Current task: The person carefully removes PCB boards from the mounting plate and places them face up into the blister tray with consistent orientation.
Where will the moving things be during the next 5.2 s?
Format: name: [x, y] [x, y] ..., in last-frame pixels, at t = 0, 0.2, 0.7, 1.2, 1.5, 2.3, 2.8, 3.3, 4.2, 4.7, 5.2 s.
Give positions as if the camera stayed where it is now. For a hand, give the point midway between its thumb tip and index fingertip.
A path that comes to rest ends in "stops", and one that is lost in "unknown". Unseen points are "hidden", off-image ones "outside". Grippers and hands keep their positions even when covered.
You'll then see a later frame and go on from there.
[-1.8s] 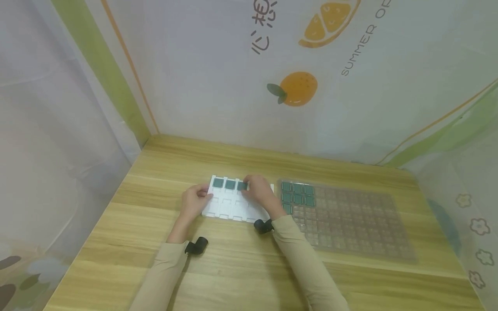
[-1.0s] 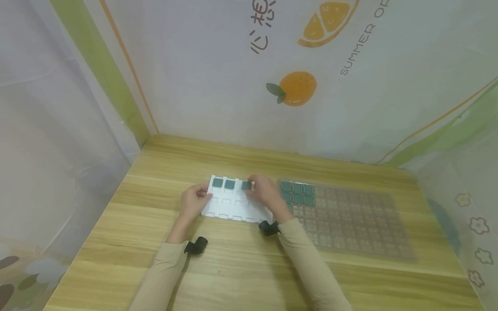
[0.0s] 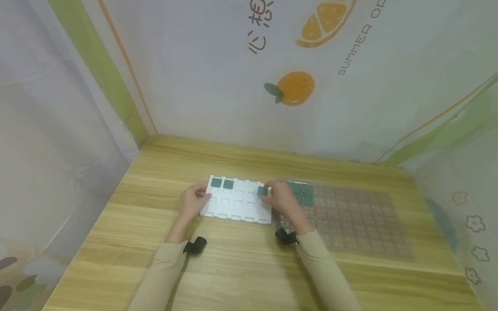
small green square PCB: [262, 191] [267, 194] [286, 198] [295, 204] [297, 207] stops
right hand: [259, 193] [263, 195] [279, 199] [291, 206] [294, 208] [296, 209] [291, 206] [278, 200] [263, 195] [250, 192] [238, 189]

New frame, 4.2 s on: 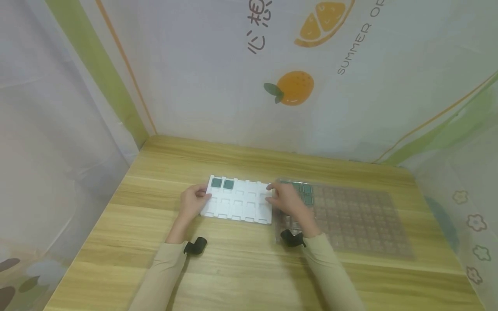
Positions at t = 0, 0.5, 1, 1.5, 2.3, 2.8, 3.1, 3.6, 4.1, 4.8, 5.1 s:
small green square PCB: [228, 184] [228, 184] [228, 184] [228, 184] [228, 184] [228, 184] [229, 184] [230, 184] [235, 187] [246, 189] [252, 190]
right hand: [263, 195] [250, 192] [238, 189] [231, 187] [226, 185] [226, 185] [226, 185] [228, 186] [234, 189] [244, 192] [250, 192]

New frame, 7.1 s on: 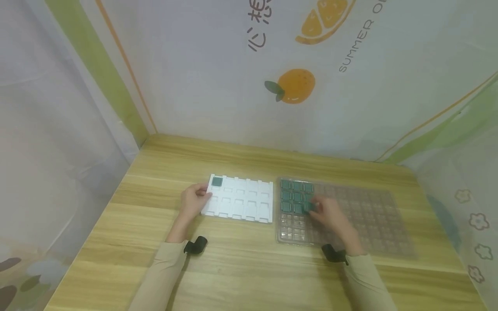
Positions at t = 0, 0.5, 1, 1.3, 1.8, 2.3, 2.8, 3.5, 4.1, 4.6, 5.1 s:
right hand: [307, 209] [310, 210] [309, 209] [302, 203] [284, 196] [265, 190] [246, 190] [227, 186] [217, 181] stops

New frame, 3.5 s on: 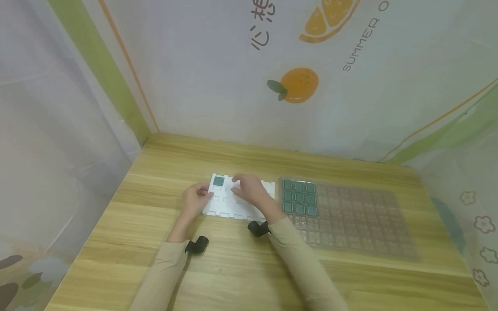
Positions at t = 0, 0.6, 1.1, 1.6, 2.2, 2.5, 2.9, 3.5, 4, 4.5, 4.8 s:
small green square PCB: [218, 181] [219, 181] [219, 181] [219, 180] [220, 180] [227, 181] [233, 183] [245, 186] [259, 194] [274, 199] [289, 205]
right hand: [228, 185] [219, 181] [217, 181] [217, 182] [218, 181] [224, 182] [231, 184] [243, 189] [256, 196] [272, 201] [283, 206]

